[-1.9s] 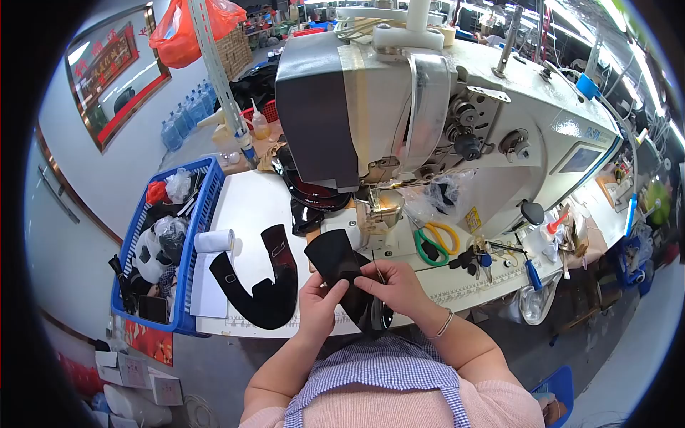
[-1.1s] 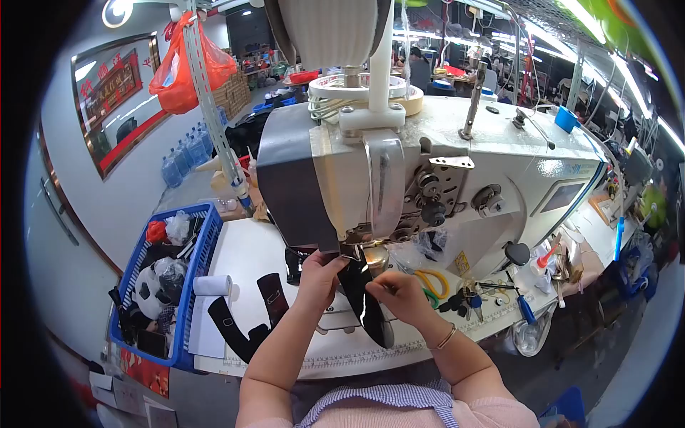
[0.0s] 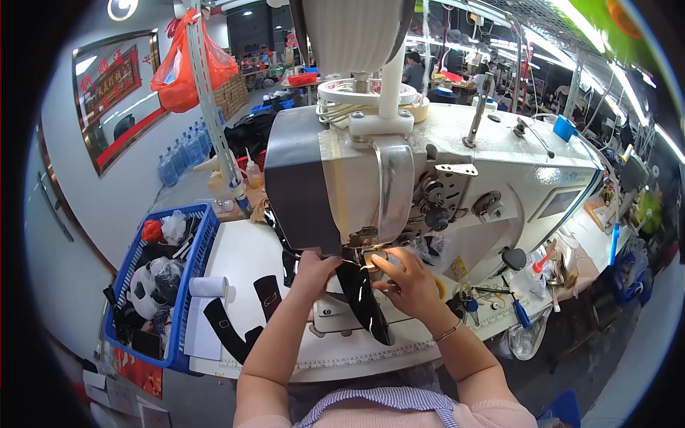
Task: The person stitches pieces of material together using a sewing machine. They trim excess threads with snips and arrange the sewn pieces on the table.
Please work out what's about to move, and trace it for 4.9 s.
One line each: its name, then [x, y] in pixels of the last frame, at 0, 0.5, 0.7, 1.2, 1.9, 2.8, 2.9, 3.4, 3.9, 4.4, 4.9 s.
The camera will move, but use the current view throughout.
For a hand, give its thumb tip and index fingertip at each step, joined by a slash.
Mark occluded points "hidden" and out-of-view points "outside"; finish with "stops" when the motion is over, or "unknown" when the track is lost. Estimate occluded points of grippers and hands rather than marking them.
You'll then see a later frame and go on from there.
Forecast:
glossy black shoe upper: [364, 300] [375, 266] [366, 271] [356, 280] [362, 277] [328, 297] [326, 297] [351, 322] [370, 312] [370, 314] [349, 321]
left hand: [340, 253]/[340, 244] [351, 265]/[347, 255] [348, 263]/[351, 264] [346, 268]/[352, 269] [345, 260]/[348, 269] [347, 270]/[346, 269] [346, 269]/[346, 265] [343, 269]/[348, 263] [352, 277]/[358, 275] [346, 269]/[346, 266] [332, 305]/[332, 297]
right hand: [378, 287]/[378, 259] [437, 246]/[433, 233] [407, 274]/[405, 266] [393, 275]/[381, 256] [390, 286]/[380, 274] [399, 278]/[386, 265] [398, 276]/[386, 264] [404, 268]/[389, 254] [522, 257]/[523, 251] [422, 294]/[421, 273] [365, 308]/[365, 294]

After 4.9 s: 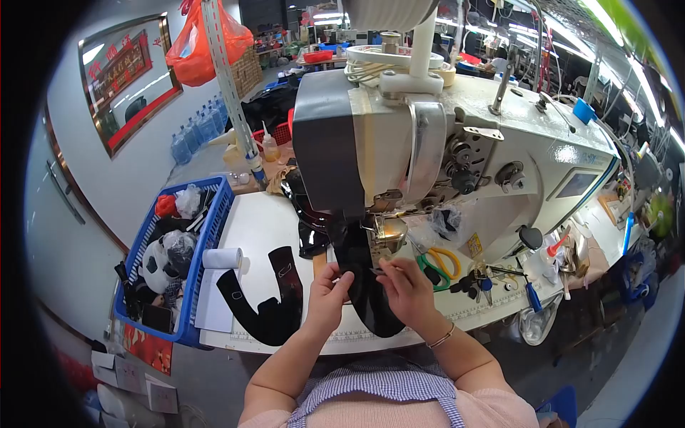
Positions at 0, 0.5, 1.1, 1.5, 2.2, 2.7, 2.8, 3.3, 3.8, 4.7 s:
glossy black shoe upper: [366, 291] [368, 286] [375, 290] [312, 249] [304, 189] [313, 200] hidden hidden hidden hidden
glossy black shoe upper: [272, 319] [272, 319] [272, 319] [272, 319] [272, 319] [267, 319] [272, 319] [334, 305] [388, 319] [352, 315]
thread snips: [377, 271] [370, 265] [373, 259] [421, 307] [417, 313] [415, 318] [417, 318] [481, 280] [448, 296] [377, 300]
left hand: [349, 274]/[350, 267] [351, 275]/[352, 268] [358, 281]/[358, 274] [277, 209]/[284, 203] [298, 193]/[293, 190] [234, 287]/[217, 282] [242, 301]/[219, 284] [256, 272]/[260, 263] [346, 298]/[352, 285] [343, 311]/[340, 291]
right hand: [382, 278]/[384, 263] [374, 276]/[374, 261] [377, 268]/[380, 258] [418, 310]/[420, 301] [417, 320]/[419, 313] [412, 323]/[416, 311] [411, 323]/[416, 311] [480, 284]/[481, 278] [454, 295]/[453, 291] [355, 311]/[364, 301]

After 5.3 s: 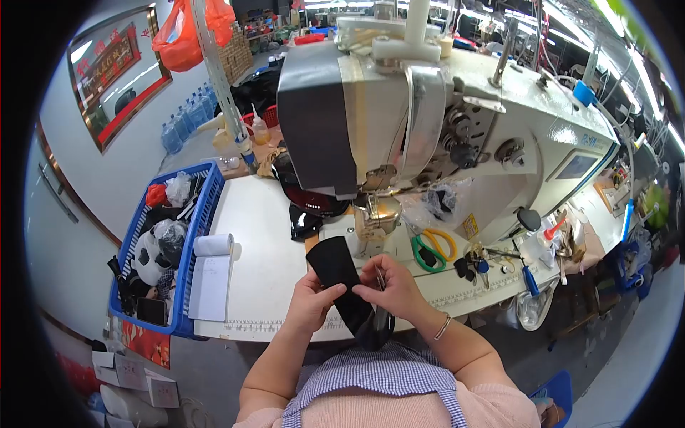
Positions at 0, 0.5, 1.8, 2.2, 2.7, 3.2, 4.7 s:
glossy black shoe upper: [353, 300] [383, 264] [379, 256] [400, 229] [373, 222] [355, 232] [314, 261]
left hand: [341, 287]/[338, 268] [355, 219]/[352, 203] [357, 205]/[356, 193] [354, 212]/[347, 190] [359, 216]/[363, 211] [354, 200]/[361, 199] [358, 215]/[352, 204]
right hand: [356, 292]/[364, 271] [387, 249]/[389, 247] [384, 242]/[387, 239] [405, 213]/[410, 206] [395, 245]/[385, 230] [394, 244]/[382, 226] [406, 227]/[397, 217]

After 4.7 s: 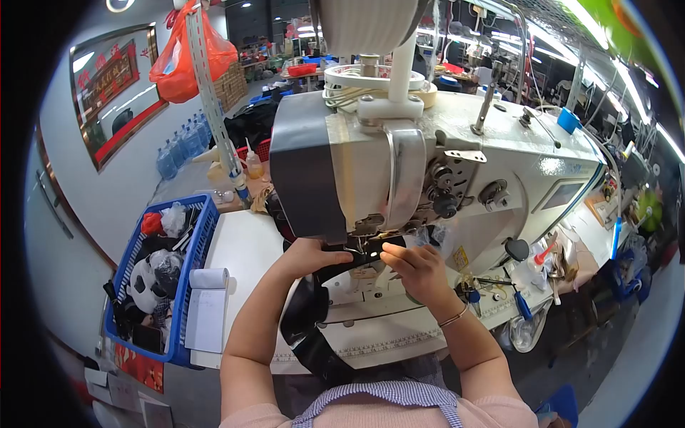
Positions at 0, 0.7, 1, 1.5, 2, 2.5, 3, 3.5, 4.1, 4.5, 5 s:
glossy black shoe upper: [308, 300] [376, 310] [379, 304] [277, 317] [306, 223] hidden hidden hidden hidden hidden hidden
stack of black uppers with gray backing: [283, 227] [283, 227] [283, 227] [283, 227] [283, 227] [266, 205] [226, 172] [142, 197] [151, 202] [184, 196] [128, 257]
thread snips: hidden [416, 268] [425, 274] [421, 322] [432, 314] stops
left hand: [349, 255]/[343, 244] [353, 275]/[355, 267] [356, 271]/[355, 262] [270, 275]/[278, 259] [297, 224]/[296, 217] [310, 238]/[314, 227] [250, 192]/[259, 171] [169, 196]/[195, 190] [189, 191]/[206, 192] [212, 200]/[232, 195] [103, 257]/[124, 230]
right hand: [396, 265]/[386, 257] [423, 261]/[413, 248] [428, 279]/[424, 270] [405, 321]/[403, 312] [311, 266]/[327, 239] [304, 236]/[326, 215] [253, 205]/[274, 178] [307, 199]/[318, 185] [309, 201]/[316, 185] [218, 218]/[221, 203] [210, 293]/[191, 260]

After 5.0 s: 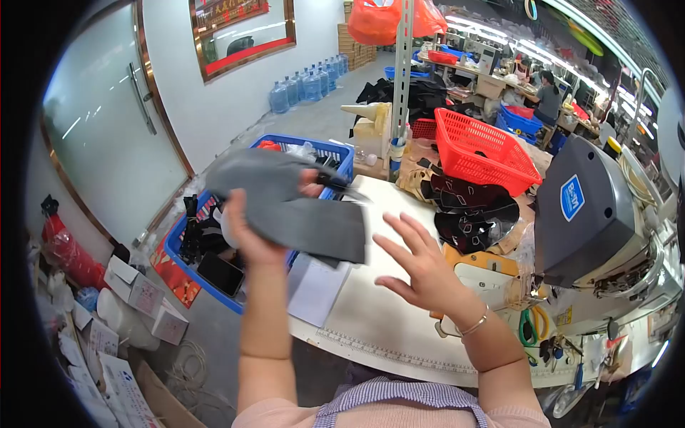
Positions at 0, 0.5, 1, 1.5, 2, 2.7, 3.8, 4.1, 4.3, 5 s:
glossy black shoe upper: hidden hidden hidden hidden hidden hidden hidden [415, 313] [457, 311] [473, 353]
stack of black uppers with gray backing: [289, 205] [234, 230] stops
stack of marked glossy black uppers: [473, 212] [473, 212] [466, 210] [465, 209] [464, 211] [416, 237] [374, 296] stops
white notepad: [318, 287] [318, 287] [323, 255] [350, 220] [350, 218] [355, 217] stops
left hand: [235, 189]/[279, 161] [273, 241]/[248, 216] [378, 271]/[361, 239] [393, 233]/[387, 206] [392, 233]/[386, 207] [404, 234]/[404, 220] [347, 286]/[329, 254] [396, 262]/[399, 260] [456, 293]/[463, 274] [459, 345]/[462, 327]
right hand: [382, 282]/[378, 239] [431, 269]/[443, 247] [498, 200]/[506, 211] [483, 191]/[489, 194] [484, 189]/[494, 186] [468, 250]/[454, 244] [557, 362]/[560, 357] [550, 350]/[551, 346] [565, 355]/[565, 351] [544, 376]/[545, 368]

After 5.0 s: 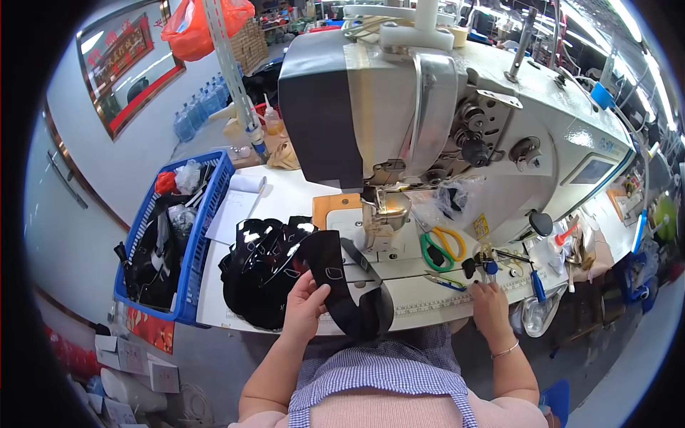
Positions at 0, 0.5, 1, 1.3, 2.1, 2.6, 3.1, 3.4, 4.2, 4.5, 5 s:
glossy black shoe upper: [348, 294] [357, 293] [342, 293] [348, 299] [358, 302] [355, 300] [343, 299] [348, 291] [350, 294] [353, 297] [389, 255]
left hand: [324, 288]/[323, 269] [333, 282]/[334, 269] [332, 303]/[328, 286] [332, 295]/[330, 279] [340, 304]/[339, 285] [343, 300]/[343, 285] [334, 294]/[335, 281] [342, 288]/[342, 273] [345, 289]/[341, 278] [347, 293]/[344, 279] [360, 205]/[358, 197]
right hand: [478, 299]/[475, 290] [479, 316]/[479, 312] [340, 299]/[348, 294] [373, 301]/[382, 266] [561, 378]/[629, 278] [502, 383]/[578, 273] [334, 302]/[337, 256] [362, 305]/[361, 283] [357, 301]/[359, 285] [359, 296]/[360, 289] [388, 241]/[391, 249]

